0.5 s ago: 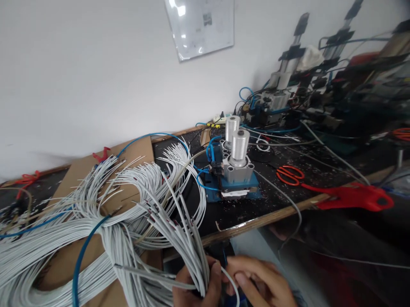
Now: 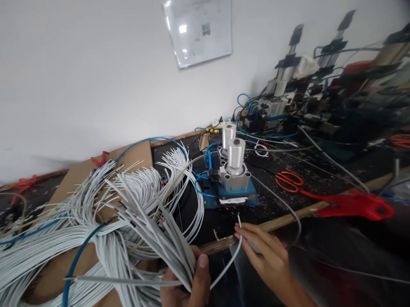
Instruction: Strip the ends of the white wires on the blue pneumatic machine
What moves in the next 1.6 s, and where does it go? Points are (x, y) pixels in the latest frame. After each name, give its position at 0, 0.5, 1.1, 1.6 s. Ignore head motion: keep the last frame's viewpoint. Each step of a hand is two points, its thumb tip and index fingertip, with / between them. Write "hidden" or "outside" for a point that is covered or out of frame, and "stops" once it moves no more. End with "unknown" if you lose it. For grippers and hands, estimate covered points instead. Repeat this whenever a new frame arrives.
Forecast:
bundle of white wires: (163, 243) (156, 227) (157, 228) (148, 230)
single white wire: (229, 263) (228, 240) (227, 238) (227, 236)
left hand: (210, 255)/(206, 258) (204, 234)/(200, 234) (204, 234)/(201, 235) (204, 238)/(203, 240)
right hand: (244, 236)/(232, 230) (242, 216)/(233, 210) (240, 215)/(232, 209) (239, 214)/(231, 208)

